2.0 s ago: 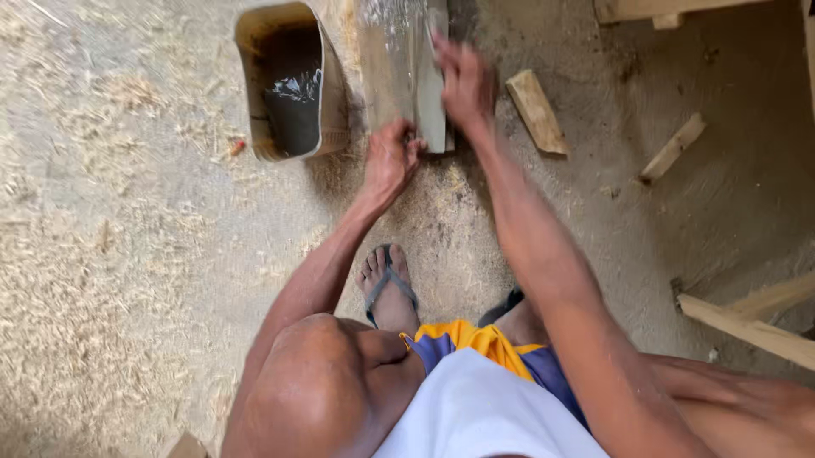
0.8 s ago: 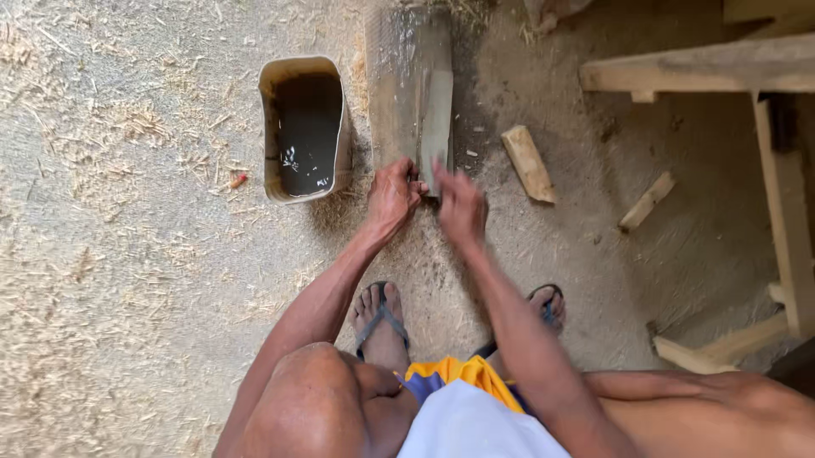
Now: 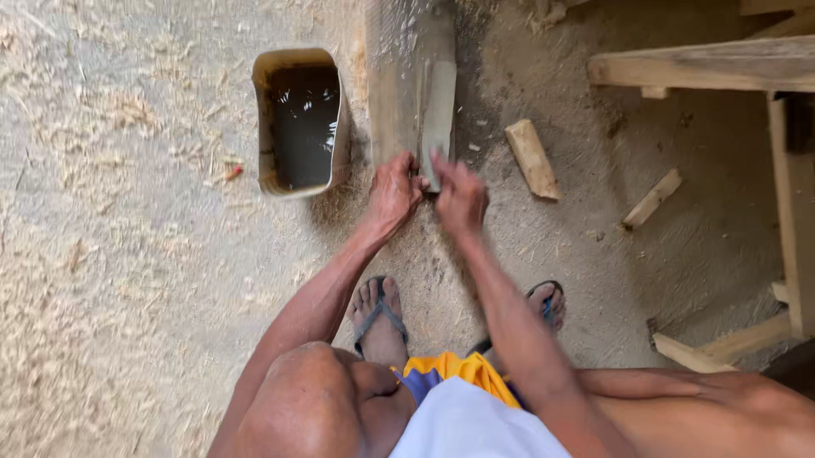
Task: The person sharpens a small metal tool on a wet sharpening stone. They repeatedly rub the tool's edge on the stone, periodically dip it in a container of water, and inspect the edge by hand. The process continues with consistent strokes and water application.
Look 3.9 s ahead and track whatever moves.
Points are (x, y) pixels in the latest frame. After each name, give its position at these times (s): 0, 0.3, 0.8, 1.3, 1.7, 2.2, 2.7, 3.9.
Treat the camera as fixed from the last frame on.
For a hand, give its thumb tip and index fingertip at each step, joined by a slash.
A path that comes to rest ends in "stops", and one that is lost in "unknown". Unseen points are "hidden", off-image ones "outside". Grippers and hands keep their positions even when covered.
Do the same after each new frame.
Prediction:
small slotted metal planer blade: (439, 159) (439, 159) (438, 110) (442, 54) (442, 66) (440, 165) (441, 93) (444, 60)
right hand: (449, 138)/(436, 124) (451, 132)/(438, 115) (450, 122)/(435, 106) (452, 107)/(438, 92) (449, 109)/(440, 97) (447, 151)/(437, 132) (451, 127)/(438, 117) (453, 111)/(442, 100)

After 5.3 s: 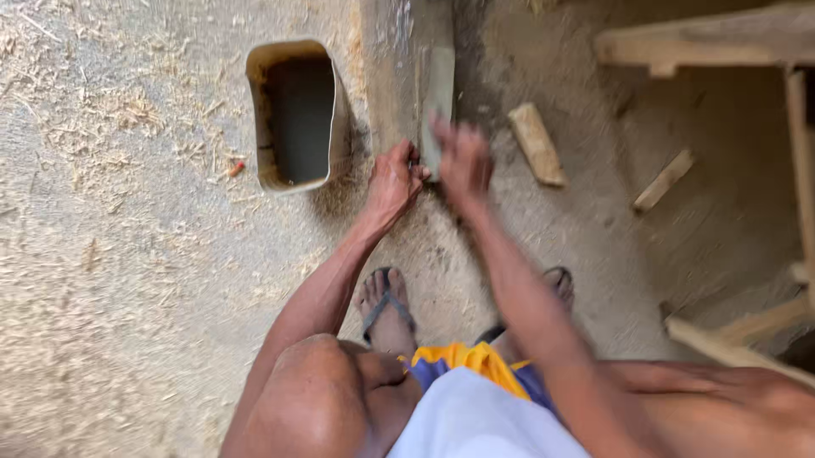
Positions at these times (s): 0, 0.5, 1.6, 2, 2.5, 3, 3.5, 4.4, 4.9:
small slotted metal planer blade: (438, 123) (441, 29) (444, 40) (437, 37) (440, 134) (437, 124) (441, 38) (446, 151) (437, 152)
left hand: (422, 165)/(412, 159) (422, 166)/(409, 159) (419, 165)/(413, 162) (422, 168)/(409, 162) (421, 170)/(409, 164) (424, 167)/(410, 162) (422, 169)/(409, 159) (420, 157)/(417, 148) (417, 184)/(419, 178)
right hand: (452, 120)/(436, 97) (447, 85)/(435, 60) (454, 98)/(439, 73) (453, 100)/(435, 86) (452, 120)/(437, 108) (451, 130)/(436, 111) (451, 96)/(438, 81) (475, 113)/(449, 136) (429, 153)/(428, 152)

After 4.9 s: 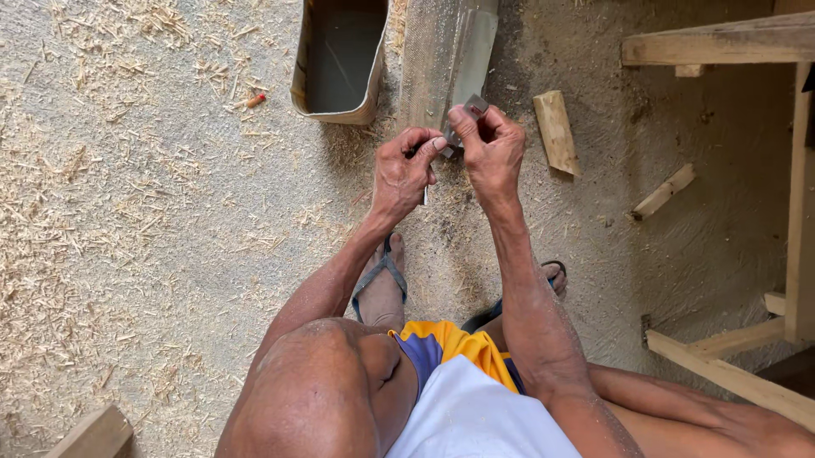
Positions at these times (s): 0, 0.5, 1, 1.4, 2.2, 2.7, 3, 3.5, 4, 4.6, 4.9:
small slotted metal planer blade: (469, 112) (365, 34) (362, 33) (360, 32) (457, 77) (434, 110) (436, 116) (433, 116) (429, 114) (400, 82) (394, 74)
small slotted metal planer blade: (424, 193) (409, 194) (404, 184) (406, 185) (398, 151) (409, 150) (413, 156) (398, 160) (399, 157) (389, 138) (384, 143)
left hand: (442, 143)/(443, 140) (411, 156)/(412, 153) (404, 168)/(391, 146) (408, 166)/(400, 143) (404, 129)/(403, 105) (426, 123)/(428, 109) (431, 124)/(435, 115) (403, 118)/(409, 110) (404, 118)/(410, 107) (375, 106)/(378, 92) (373, 99)/(375, 85)
right hand: (461, 109)/(458, 112) (380, 49)/(374, 48) (364, 64)/(362, 65) (370, 36)/(375, 36) (451, 99)/(450, 63) (443, 119)/(440, 112) (446, 118)/(443, 118) (456, 105)/(446, 105) (461, 100)/(446, 100) (426, 110)/(415, 107) (396, 117)/(388, 100)

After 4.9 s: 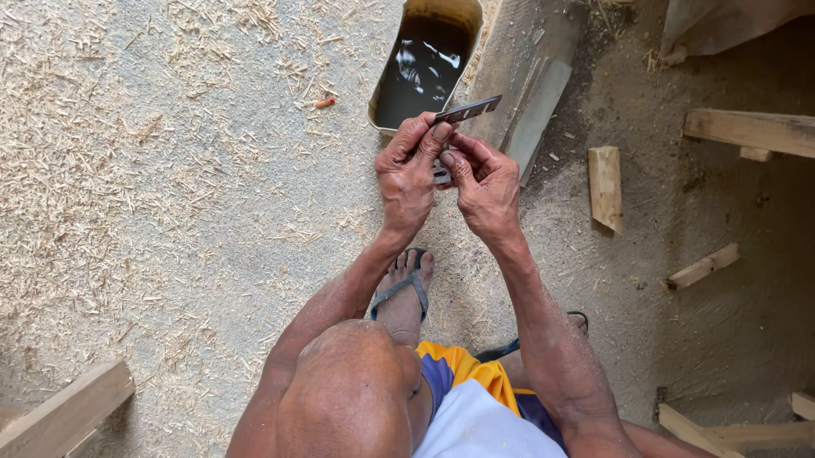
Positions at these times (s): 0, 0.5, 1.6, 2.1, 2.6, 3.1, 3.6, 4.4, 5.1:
small slotted metal planer blade: (467, 111) (324, 112) (464, 166) (480, 165) (486, 159) (489, 151) (491, 153) (487, 163) (486, 165)
small slotted metal planer blade: (442, 172) (441, 49) (549, 123) (527, 165) (552, 93) (514, 160) (560, 71) (559, 62) (558, 75)
left hand: (442, 130)/(446, 117) (300, 114)/(303, 103) (474, 175)/(473, 160) (495, 173)/(492, 159) (494, 166)/(492, 150) (496, 160)/(493, 146) (499, 159)/(493, 147) (499, 172)/(494, 159) (499, 171)/(493, 158)
right hand: (458, 150)/(454, 132) (442, 80)/(434, 84) (544, 120)/(552, 114) (528, 155)/(542, 143) (537, 130)/(550, 100) (532, 125)/(530, 125) (550, 99)/(545, 104) (555, 105)/(549, 94) (553, 109)/(544, 96)

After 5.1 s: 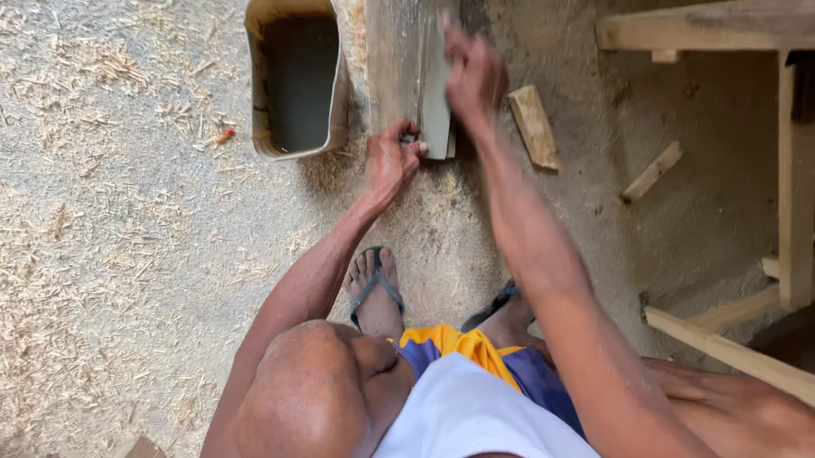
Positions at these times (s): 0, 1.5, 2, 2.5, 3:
small slotted metal planer blade: (446, 24) (443, 22) (445, 36) (440, 132) (439, 49)
right hand: (453, 61)/(440, 51) (451, 72)/(437, 47) (451, 77)/(441, 59) (447, 115)/(438, 93) (451, 91)/(438, 74)

